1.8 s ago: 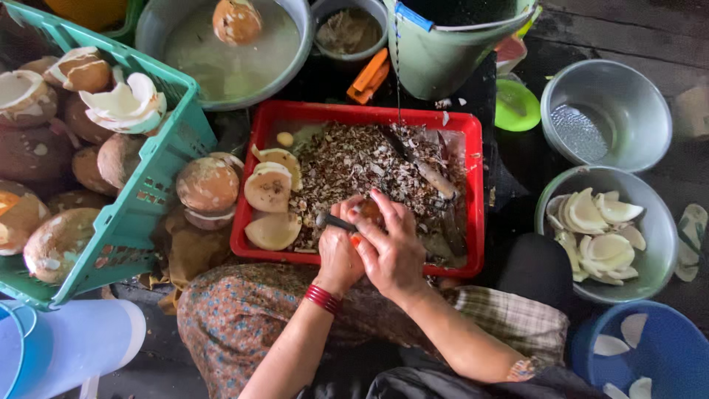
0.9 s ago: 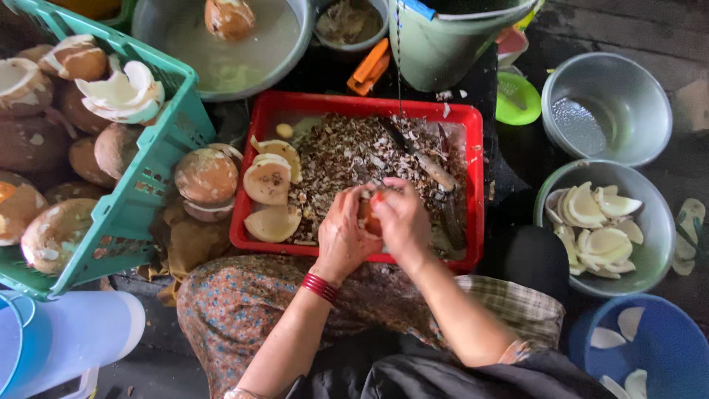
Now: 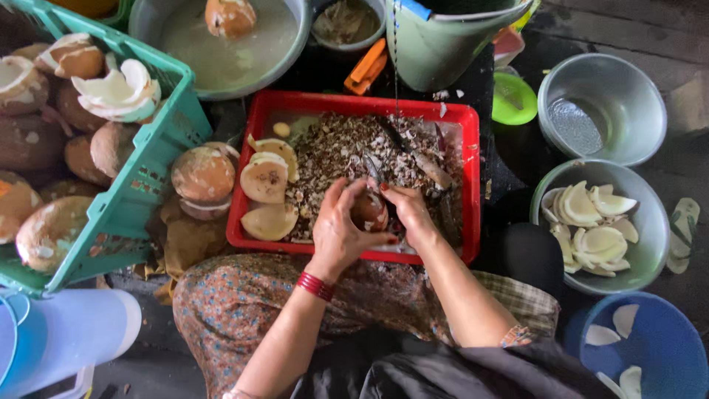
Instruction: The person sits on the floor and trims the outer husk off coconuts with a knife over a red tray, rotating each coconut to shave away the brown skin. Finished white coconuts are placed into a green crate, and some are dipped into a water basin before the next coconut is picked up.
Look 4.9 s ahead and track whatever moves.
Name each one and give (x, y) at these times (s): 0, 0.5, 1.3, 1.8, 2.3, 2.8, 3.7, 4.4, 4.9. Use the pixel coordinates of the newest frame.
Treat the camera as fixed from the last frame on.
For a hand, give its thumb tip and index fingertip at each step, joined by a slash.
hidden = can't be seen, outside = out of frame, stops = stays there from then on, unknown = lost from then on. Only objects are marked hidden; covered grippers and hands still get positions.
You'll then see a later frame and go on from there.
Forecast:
dark-handled peeling knife: (374, 176) (332, 211) (356, 205) (369, 168) (379, 173) (366, 179) (374, 171) (377, 192) (376, 186)
left hand: (387, 239)/(361, 183) (377, 211)/(364, 176) (374, 221)/(353, 174) (377, 232)/(359, 184) (383, 238)/(368, 183) (381, 231)/(350, 184) (376, 225)/(363, 183) (383, 226)/(359, 183) (377, 231)/(363, 187)
right hand: (373, 193)/(361, 190) (359, 211)/(358, 197) (370, 206)/(367, 197) (376, 186)/(370, 187) (381, 190)/(368, 194) (374, 200)/(372, 197) (381, 189)/(370, 189) (379, 206)/(378, 193) (376, 197)/(370, 195)

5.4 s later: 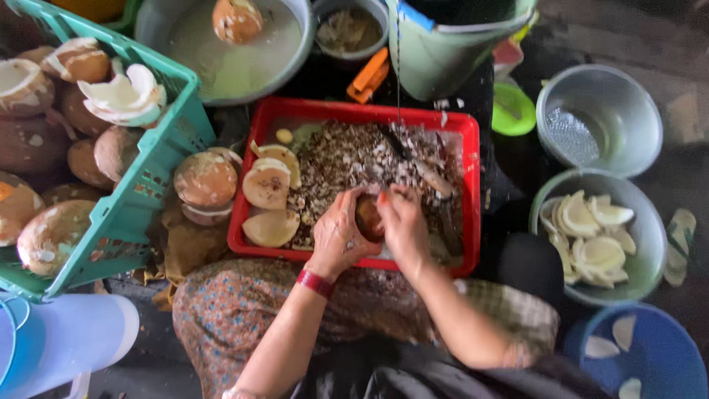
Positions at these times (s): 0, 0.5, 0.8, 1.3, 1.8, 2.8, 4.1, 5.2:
dark-handled peeling knife: (374, 190) (367, 197) (381, 182) (338, 224) (368, 175) (373, 200) (342, 214) (364, 213)
left hand: (375, 242)/(364, 190) (370, 222)/(361, 191) (383, 244)/(355, 183) (381, 225)/(367, 182) (375, 245)/(358, 198) (384, 243)/(361, 196) (382, 230)/(375, 194) (386, 241)/(368, 193)
right hand: (383, 202)/(377, 197) (374, 204)/(375, 192) (381, 200)/(370, 199) (361, 227)/(361, 209) (374, 199)/(365, 194) (384, 213)/(383, 195) (371, 216)/(364, 196) (376, 212)/(376, 197)

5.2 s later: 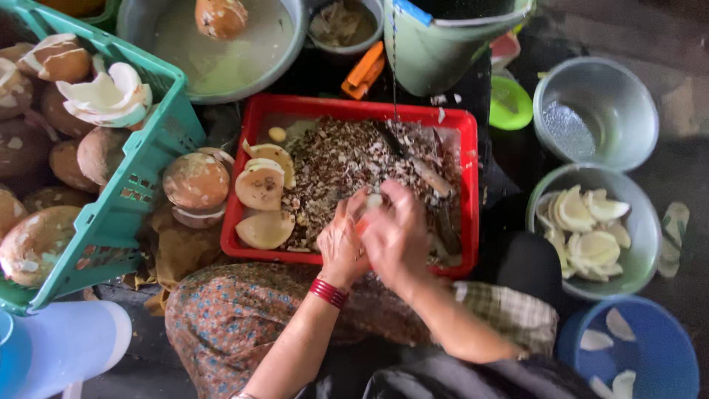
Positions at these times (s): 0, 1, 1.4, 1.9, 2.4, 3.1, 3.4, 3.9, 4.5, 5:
dark-handled peeling knife: (361, 212) (346, 215) (374, 196) (379, 171) (343, 207) (352, 204) (343, 205) (387, 173) (383, 175) (353, 213)
left hand: (383, 240)/(365, 191) (384, 227)/(379, 192) (386, 238)/(368, 189) (385, 242)/(368, 192) (385, 225)/(372, 190) (381, 216)/(370, 187) (381, 216)/(375, 190) (384, 239)/(368, 187) (383, 235)/(364, 189) (368, 228)/(355, 186)
right hand: (373, 211)/(373, 196) (380, 213)/(381, 197) (376, 206)/(373, 193) (376, 195)/(370, 187) (374, 212)/(373, 195) (377, 206)/(375, 193) (377, 211)/(374, 191) (388, 194)/(382, 188) (382, 194)/(377, 184) (365, 211)/(362, 198)

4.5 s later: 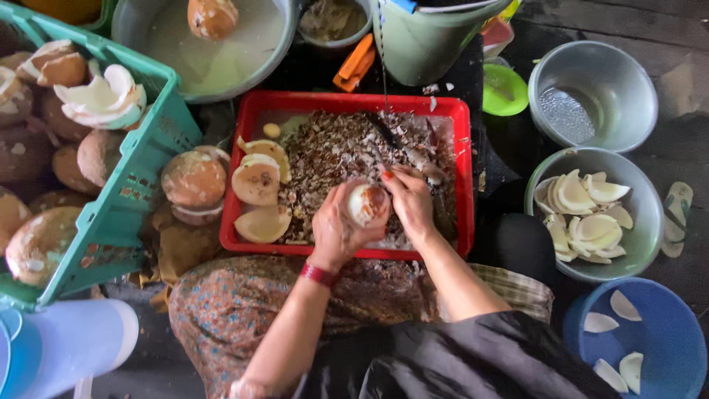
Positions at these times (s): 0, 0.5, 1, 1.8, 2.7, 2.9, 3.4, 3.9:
dark-handled peeling knife: (380, 167) (351, 206) (366, 167) (365, 165) (374, 171) (342, 183) (376, 177) (374, 175)
left hand: (381, 226)/(360, 182) (367, 220)/(352, 179) (377, 228)/(355, 183) (376, 227)/(354, 182) (379, 212)/(357, 178) (374, 203)/(358, 173) (381, 218)/(356, 180) (385, 227)/(350, 176)
right hand: (379, 186)/(374, 177) (362, 203)/(360, 191) (367, 192)/(361, 191) (368, 186)/(363, 181) (375, 185)/(371, 175) (365, 192)/(365, 181) (379, 187)/(379, 179) (379, 190)/(369, 189)

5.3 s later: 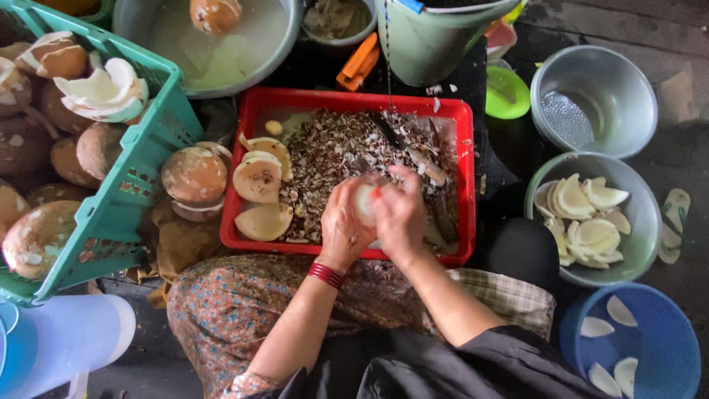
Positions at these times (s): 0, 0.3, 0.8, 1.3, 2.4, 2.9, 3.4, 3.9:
dark-handled peeling knife: (380, 183) (391, 161) (375, 166) (373, 173) (364, 161) (383, 170) (353, 180) (372, 170)
left hand: (383, 214)/(360, 177) (377, 237)/(328, 185) (378, 228)/(351, 177) (382, 226)/(356, 180) (380, 229)/(362, 176) (383, 230)/(359, 179) (378, 208)/(362, 173) (377, 225)/(362, 176)
right hand: (385, 185)/(381, 174) (393, 181)/(381, 171) (382, 185)/(368, 182) (370, 190)/(365, 183) (369, 182)/(361, 181) (382, 176)/(371, 185) (366, 183)/(367, 183) (374, 179)/(363, 182)

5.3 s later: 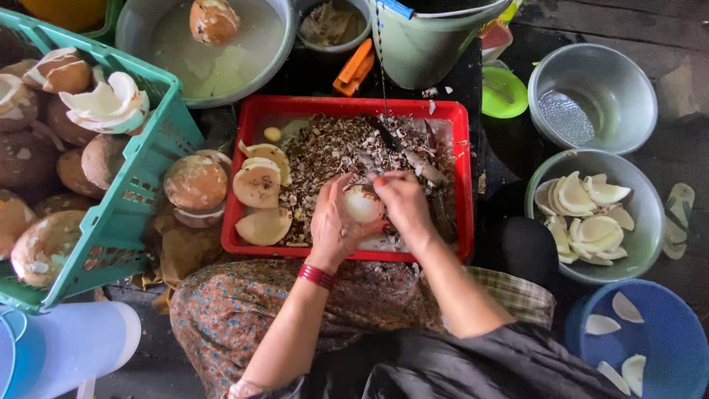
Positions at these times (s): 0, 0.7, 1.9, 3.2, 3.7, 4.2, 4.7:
dark-handled peeling knife: (371, 171) (378, 175) (364, 179) (361, 168) (352, 171) (338, 189) (379, 168)
left hand: (383, 226)/(350, 176) (384, 229)/(359, 180) (376, 227)/(351, 183) (375, 220)/(352, 182) (381, 218)/(358, 177) (376, 214)/(353, 175) (384, 234)/(352, 179)

